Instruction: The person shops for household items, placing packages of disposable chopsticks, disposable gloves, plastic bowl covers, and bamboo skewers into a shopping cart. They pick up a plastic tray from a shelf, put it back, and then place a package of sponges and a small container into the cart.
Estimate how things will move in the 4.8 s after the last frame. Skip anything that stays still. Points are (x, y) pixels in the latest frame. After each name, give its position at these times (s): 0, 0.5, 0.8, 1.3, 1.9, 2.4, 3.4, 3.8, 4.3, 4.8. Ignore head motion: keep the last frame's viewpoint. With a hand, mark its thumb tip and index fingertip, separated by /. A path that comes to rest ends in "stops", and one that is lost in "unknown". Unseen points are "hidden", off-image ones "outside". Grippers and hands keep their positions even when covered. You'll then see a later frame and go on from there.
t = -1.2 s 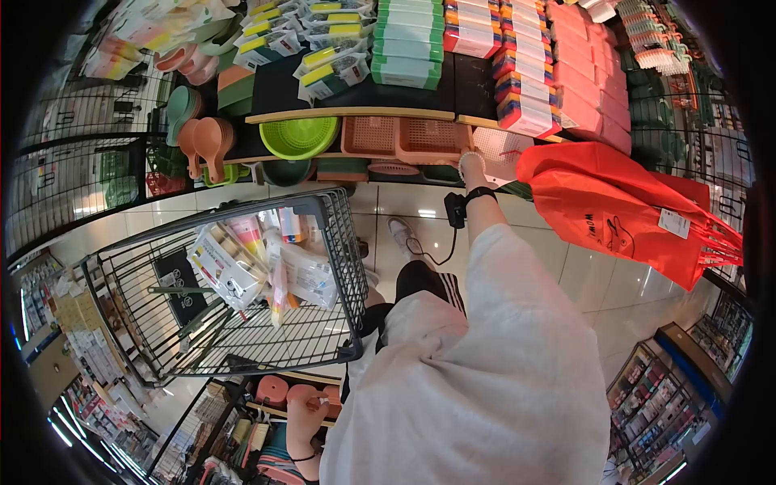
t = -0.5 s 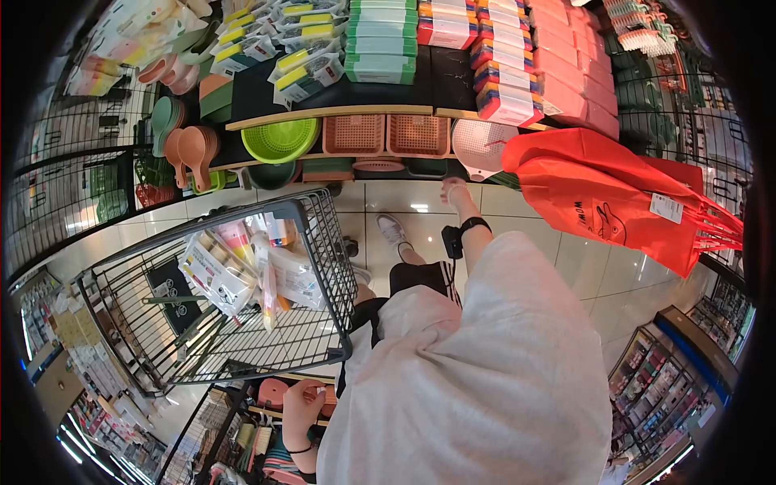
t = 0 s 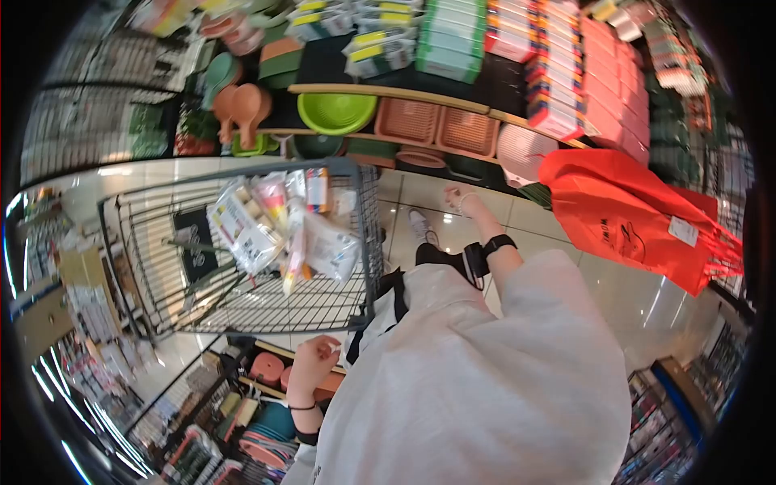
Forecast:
white and clear plastic package: (330, 249) (330, 249) (330, 249) (326, 248) (310, 252) (283, 255) (308, 237) stops
left hand: (336, 354)/(335, 346) (309, 365)/(309, 358) (301, 372)/(301, 366) (284, 386)/(284, 380) (271, 375)/(271, 369) (255, 373)/(255, 366) outside outside outside outside
right hand: (446, 194)/(445, 191) (302, 233)/(300, 219) (307, 237)/(310, 230) (330, 260)/(338, 229) (306, 266)/(301, 236) (301, 296)/(281, 276) (311, 277)/(317, 273) (332, 275)/(339, 272) (330, 282)/(338, 275) (333, 291)/(342, 285)

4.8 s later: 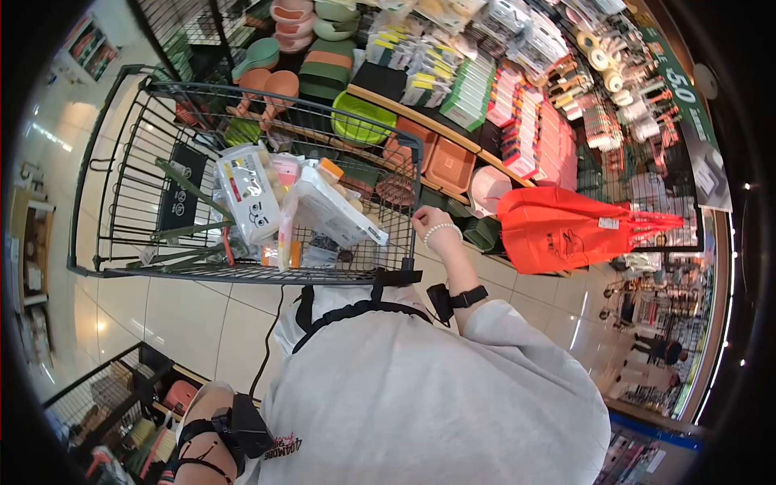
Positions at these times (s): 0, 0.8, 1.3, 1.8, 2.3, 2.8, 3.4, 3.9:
multicolored sponge pack: (330, 170) (330, 170) (330, 170) (330, 170) (330, 170) (337, 177) (344, 184) (345, 185)
right hand: (414, 220)/(418, 219) (403, 242)/(407, 238) unknown

